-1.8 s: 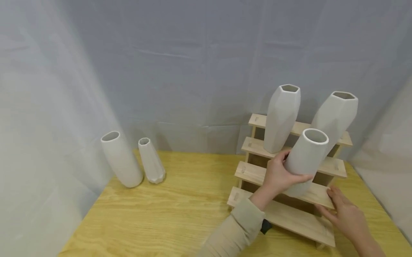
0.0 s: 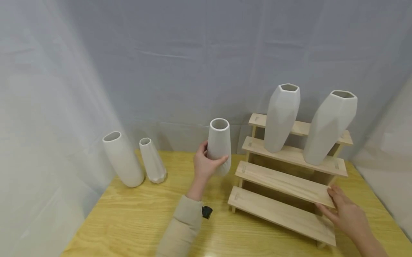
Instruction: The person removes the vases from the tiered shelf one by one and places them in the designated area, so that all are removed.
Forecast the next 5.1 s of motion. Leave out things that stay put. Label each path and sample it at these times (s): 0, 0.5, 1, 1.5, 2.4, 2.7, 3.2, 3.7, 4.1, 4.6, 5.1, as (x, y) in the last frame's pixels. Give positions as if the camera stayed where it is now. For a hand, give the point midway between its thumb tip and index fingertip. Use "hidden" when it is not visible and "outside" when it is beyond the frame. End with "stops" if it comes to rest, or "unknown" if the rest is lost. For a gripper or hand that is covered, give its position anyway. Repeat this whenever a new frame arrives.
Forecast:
smooth white round-mouthed vase: (220, 146) (201, 151) (188, 154) (183, 157) (181, 157) stops
left hand: (214, 147) (196, 152) (184, 155) (179, 157) (177, 156) (176, 157) (174, 156) (174, 157) (173, 157) (172, 159) (172, 162)

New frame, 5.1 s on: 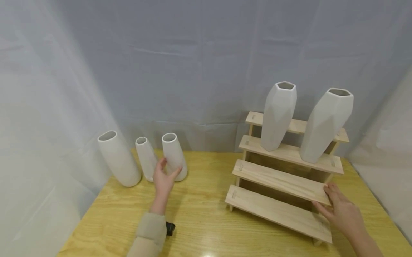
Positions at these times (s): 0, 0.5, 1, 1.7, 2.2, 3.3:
left hand: (169, 161) (181, 161) (202, 152) (227, 139) (239, 131) (262, 120)

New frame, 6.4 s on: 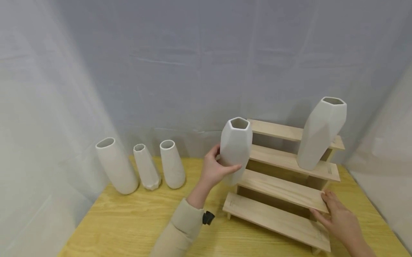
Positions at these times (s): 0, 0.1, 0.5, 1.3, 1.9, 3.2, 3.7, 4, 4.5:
white faceted pentagonal vase: (235, 150) (232, 152) (221, 160) (201, 169) (175, 178) (115, 193) (105, 196) stops
left hand: (228, 154) (225, 157) (215, 163) (196, 173) (170, 179) (115, 193) (105, 197) stops

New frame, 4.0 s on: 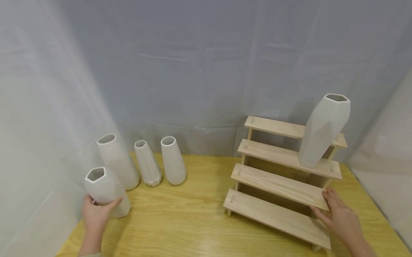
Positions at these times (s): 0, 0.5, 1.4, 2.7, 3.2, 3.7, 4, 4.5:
left hand: (108, 193) (110, 192) (109, 192) (99, 172) (132, 162) (163, 157) (174, 156) (188, 156)

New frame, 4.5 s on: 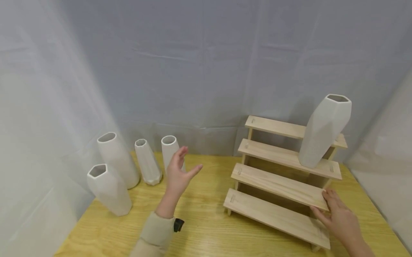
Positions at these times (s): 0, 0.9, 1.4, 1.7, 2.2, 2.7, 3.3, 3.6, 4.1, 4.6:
left hand: (189, 155) (212, 155) (224, 154) (232, 154) (245, 152) (258, 149) (272, 147) (280, 145) (292, 142) (305, 141)

